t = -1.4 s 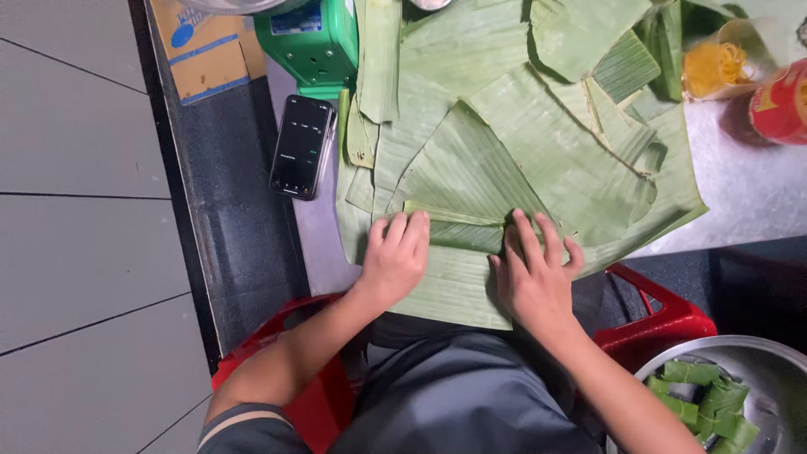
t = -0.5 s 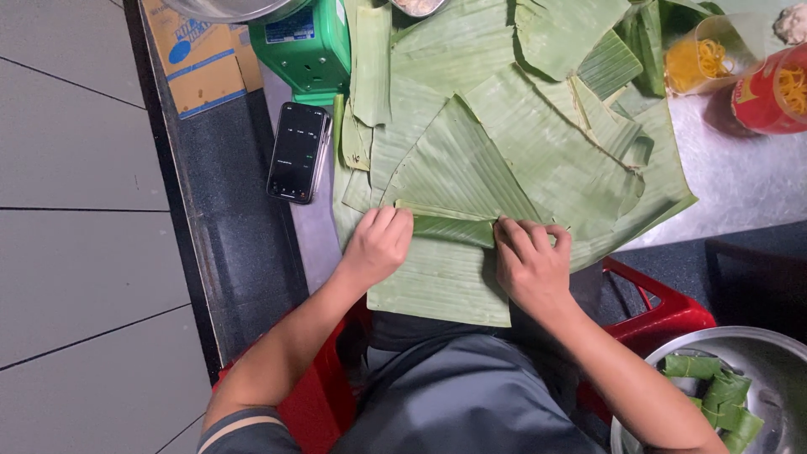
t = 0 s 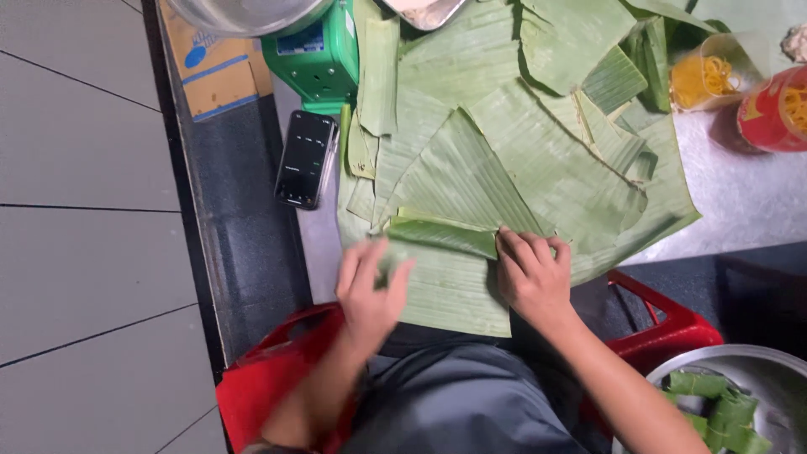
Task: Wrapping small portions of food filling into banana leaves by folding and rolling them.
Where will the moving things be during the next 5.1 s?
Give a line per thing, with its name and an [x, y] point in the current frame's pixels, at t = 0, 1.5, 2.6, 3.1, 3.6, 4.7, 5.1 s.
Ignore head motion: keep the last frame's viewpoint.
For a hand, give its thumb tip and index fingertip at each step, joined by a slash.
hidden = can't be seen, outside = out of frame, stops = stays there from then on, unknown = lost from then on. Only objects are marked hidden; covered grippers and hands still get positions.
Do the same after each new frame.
banana leaf parcel: [454, 224] [471, 226] [470, 218] [469, 215] [472, 217] [467, 204] [469, 217]
left hand: [410, 257]/[385, 240] [433, 257]/[434, 236] [425, 257]/[439, 235] [424, 260]/[456, 236] [417, 254]/[458, 238] [443, 194]/[451, 192] [451, 230]/[449, 211]
right hand: [508, 252]/[497, 241] [509, 258]/[497, 241] [504, 225]/[509, 245] [504, 236]/[500, 222] [484, 263]/[475, 236] [500, 208]/[490, 197] [483, 244]/[481, 229]

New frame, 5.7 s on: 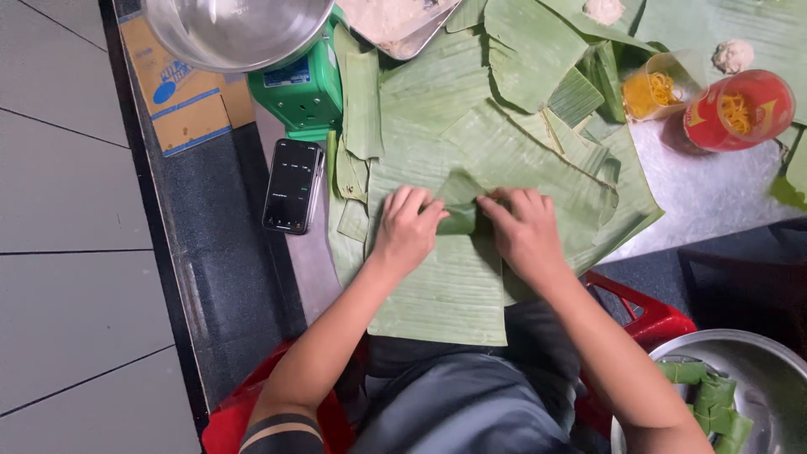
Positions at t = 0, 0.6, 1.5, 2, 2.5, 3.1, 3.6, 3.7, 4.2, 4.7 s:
banana leaf parcel: [459, 217] [466, 220] [462, 212] [480, 239] [487, 238] [479, 219] [484, 232] [489, 235] stops
left hand: [450, 209]/[440, 203] [434, 258]/[461, 223] [453, 208]/[459, 202] [463, 243]/[468, 226] [477, 236]/[479, 220] [464, 215]/[463, 207] [474, 234]/[467, 217] [477, 241]/[472, 219] [487, 251]/[492, 222] [467, 233]/[474, 231]
right hand: [490, 210]/[482, 204] [501, 244]/[474, 223] [502, 216]/[472, 200] [487, 253]/[478, 237] [499, 242]/[492, 228] [495, 252]/[496, 248] [664, 310]/[646, 264] [571, 284]/[577, 254] [497, 234]/[495, 232] [497, 253]/[494, 233]

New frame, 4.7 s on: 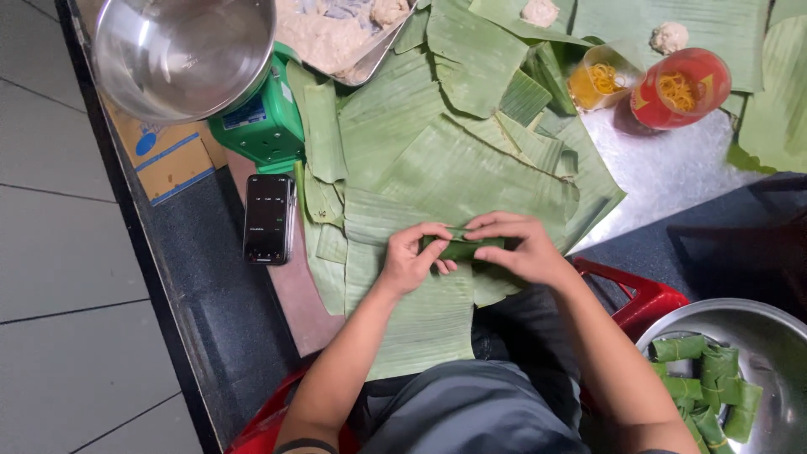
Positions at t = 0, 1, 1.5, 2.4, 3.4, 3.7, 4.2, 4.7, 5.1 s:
banana leaf parcel: [463, 245] [469, 236] [467, 201] [500, 195] [434, 234] [428, 206] [437, 216] [413, 226] [417, 233]
yellow rubber band: hidden hidden hidden [508, 174] [493, 205] [424, 211] [437, 216] hidden hidden
left hand: [443, 240]/[449, 237] [459, 233]/[458, 225] [457, 205]/[461, 195] [492, 201]/[497, 184] [427, 234]/[428, 224] [416, 210]/[418, 201] [428, 233]/[411, 202] [414, 263]/[365, 219] [423, 253]/[403, 224]
right hand: [472, 255]/[467, 236] [478, 238]/[468, 224] [620, 68]/[618, 67] [517, 177]/[517, 168] [540, 215]/[507, 193] [465, 256]/[470, 213] [450, 217]/[462, 190] [364, 222]/[367, 163] [431, 250]/[421, 206]

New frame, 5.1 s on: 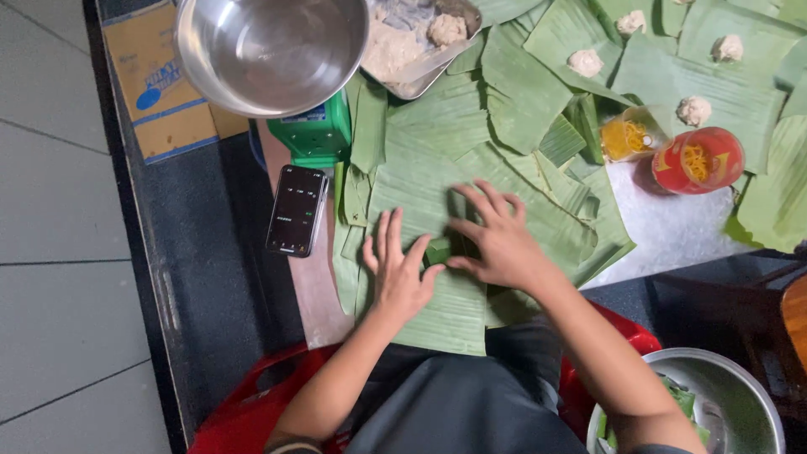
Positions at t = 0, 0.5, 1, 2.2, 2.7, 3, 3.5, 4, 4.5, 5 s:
banana leaf parcel: [440, 250] [426, 269] hidden [560, 348] [577, 376] [663, 431] hidden hidden hidden hidden
large banana leaf sheet: [426, 221] [426, 221] [426, 221] [426, 221] [426, 221] [430, 245] [410, 265] [427, 265] [421, 256] [450, 205]
yellow rubber band: hidden hidden hidden [562, 349] [579, 376] hidden hidden hidden hidden hidden
left hand: [442, 269]/[428, 239] [385, 279]/[404, 261] [403, 271]/[408, 260] [542, 348]/[547, 343] [571, 379]/[577, 372] [522, 328]/[535, 295] [415, 264]/[387, 209] [391, 221]/[383, 203] [390, 215]/[381, 204] [458, 278]/[450, 238]
right hand: [451, 267]/[449, 225] [414, 249]/[429, 207] [411, 253]/[423, 211] [586, 367]/[572, 350] [590, 390]/[580, 375] [672, 453]/[672, 434] [645, 309]/[647, 314] [483, 246]/[490, 241] [481, 242]/[489, 209] [779, 144]/[795, 146]

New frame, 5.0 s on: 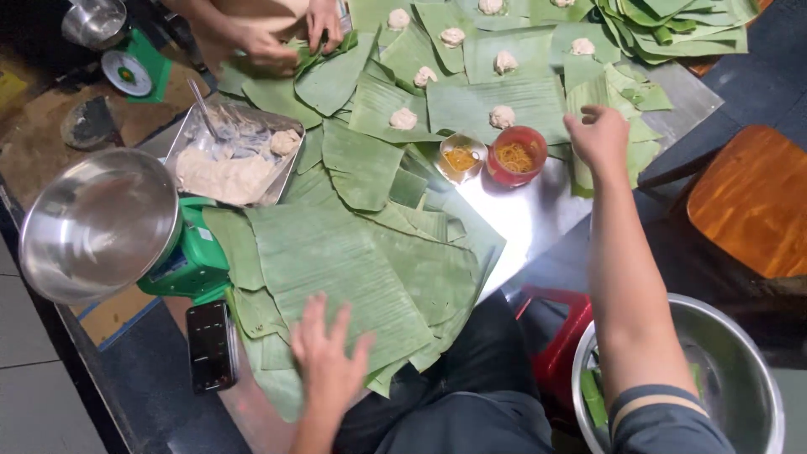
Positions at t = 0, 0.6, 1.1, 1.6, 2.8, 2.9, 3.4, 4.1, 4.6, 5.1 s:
large banana leaf sheet: [334, 277] [336, 275] [322, 275] [296, 244] [284, 277] stops
rectangular banana leaf piece: [497, 110] [523, 104] [552, 73] [326, 322] [351, 328] [356, 338] [371, 334] [381, 306] [384, 303] [386, 309]
ball of pale filling: [502, 116] [520, 112] [555, 60] [325, 328] [349, 332] [354, 339] [370, 343] hidden hidden hidden
left hand: [371, 336]/[349, 305] [354, 368]/[376, 343] [337, 355]/[348, 348] [320, 373]/[321, 366] [337, 371]/[333, 369] [330, 377]/[324, 368] [349, 362]/[348, 365] [335, 320]/[332, 327] [341, 323]/[328, 322] [343, 328]/[353, 316]
right hand: [566, 116]/[582, 110] [580, 106]/[582, 98] [479, 215]/[473, 212] [335, 417]/[336, 406] [378, 360]/[376, 358] [382, 373]/[380, 371] [391, 346]/[398, 348] [356, 349]/[342, 328] [353, 348]/[342, 321] [356, 353]/[347, 327]

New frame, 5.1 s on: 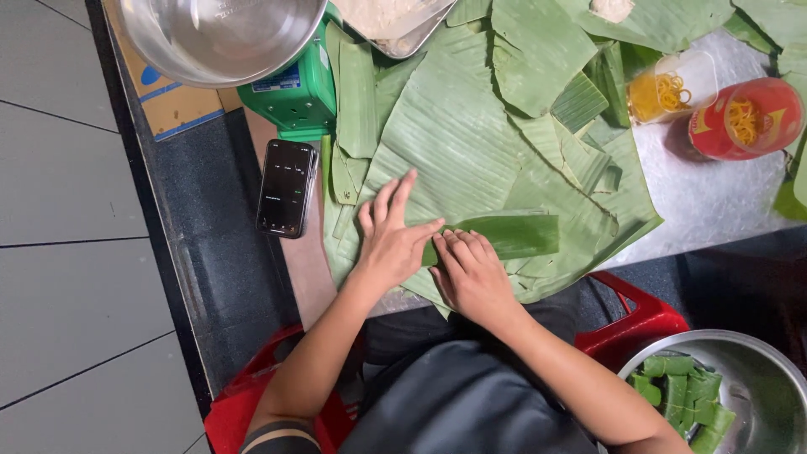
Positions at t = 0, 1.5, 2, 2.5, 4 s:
rectangular banana leaf piece: [477, 235] [467, 244] [461, 248] [448, 246] [461, 241]
left hand: [427, 235]/[442, 227] [433, 259]/[441, 223] [433, 276]/[442, 262] [407, 248]/[409, 248] [423, 277]/[416, 239]
right hand: [432, 266]/[435, 237] [467, 272]/[463, 259] [475, 270]/[474, 260] [486, 229]/[497, 232] [480, 277]/[502, 228]

